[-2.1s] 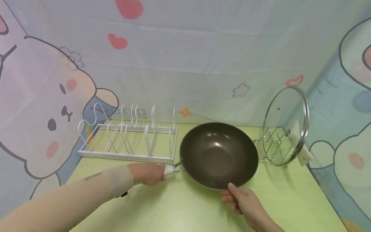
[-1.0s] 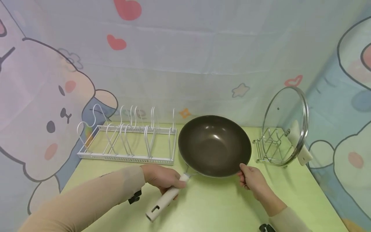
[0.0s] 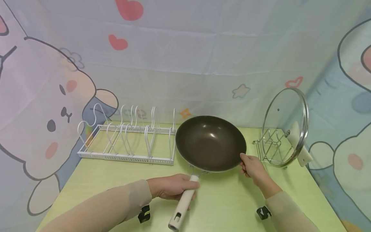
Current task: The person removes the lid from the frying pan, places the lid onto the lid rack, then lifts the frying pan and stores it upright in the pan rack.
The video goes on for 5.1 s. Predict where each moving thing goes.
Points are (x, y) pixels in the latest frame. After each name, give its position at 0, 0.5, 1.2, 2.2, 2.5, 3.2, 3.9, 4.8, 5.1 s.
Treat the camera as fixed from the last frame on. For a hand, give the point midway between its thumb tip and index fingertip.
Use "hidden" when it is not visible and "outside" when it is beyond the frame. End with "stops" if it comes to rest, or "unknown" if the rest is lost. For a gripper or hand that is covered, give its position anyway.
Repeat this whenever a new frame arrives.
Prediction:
left hand: (197, 184) (200, 181) (207, 180) (212, 177) (213, 176) (213, 176) (210, 172) stops
right hand: (235, 157) (235, 155) (236, 150) (234, 145) (235, 144) (235, 145) (230, 173) (214, 192) (211, 191)

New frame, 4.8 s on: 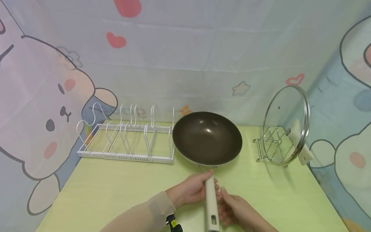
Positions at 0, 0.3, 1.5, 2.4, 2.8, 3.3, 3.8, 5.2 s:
right hand: (214, 191) (211, 190) (204, 191) (201, 190) (200, 192) (202, 194) (201, 197) (205, 199)

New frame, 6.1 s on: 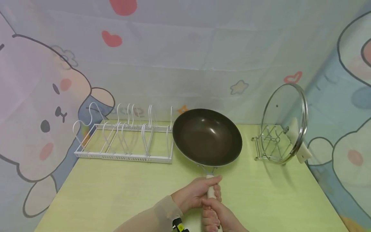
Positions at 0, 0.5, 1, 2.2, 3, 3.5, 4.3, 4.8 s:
white frying pan with dark interior: (208, 139) (209, 139) (208, 137) (201, 132) (197, 129) (195, 128) (196, 123) (194, 118)
left hand: (216, 175) (218, 176) (218, 176) (215, 175) (212, 173) (211, 173) (208, 169) (206, 166)

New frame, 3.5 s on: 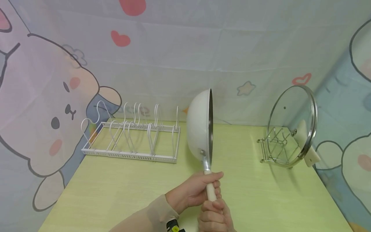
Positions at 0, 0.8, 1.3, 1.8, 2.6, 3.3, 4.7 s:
white frying pan with dark interior: (201, 128) (202, 124) (200, 118) (198, 115) (194, 111) (194, 102) (171, 79)
left hand: (216, 173) (213, 170) (212, 167) (210, 164) (207, 162) (204, 156) (180, 146)
right hand: (215, 202) (215, 205) (213, 202) (211, 200) (208, 199) (205, 193) (179, 187)

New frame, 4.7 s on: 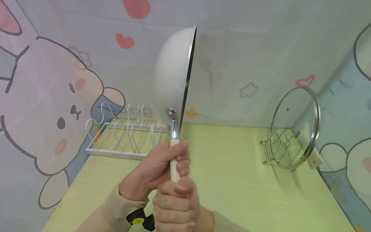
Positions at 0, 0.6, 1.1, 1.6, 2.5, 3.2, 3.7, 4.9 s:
white frying pan with dark interior: (174, 81) (166, 81) (164, 83) (164, 85) (162, 90) (164, 96) (164, 101) (165, 102)
left hand: (182, 146) (176, 148) (174, 147) (174, 147) (173, 148) (174, 152) (173, 154) (174, 156)
right hand: (181, 186) (175, 185) (173, 184) (172, 183) (170, 186) (170, 189) (169, 189) unknown

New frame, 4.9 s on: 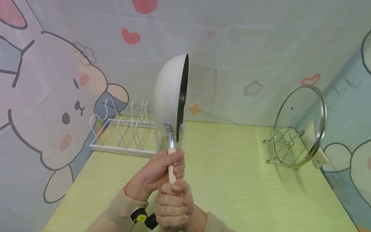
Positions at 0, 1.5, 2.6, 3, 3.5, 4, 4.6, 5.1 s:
white frying pan with dark interior: (171, 99) (171, 101) (171, 102) (172, 103) (172, 105) (173, 107) stops
left hand: (179, 153) (181, 156) (181, 158) (181, 159) (182, 160) (182, 162) stops

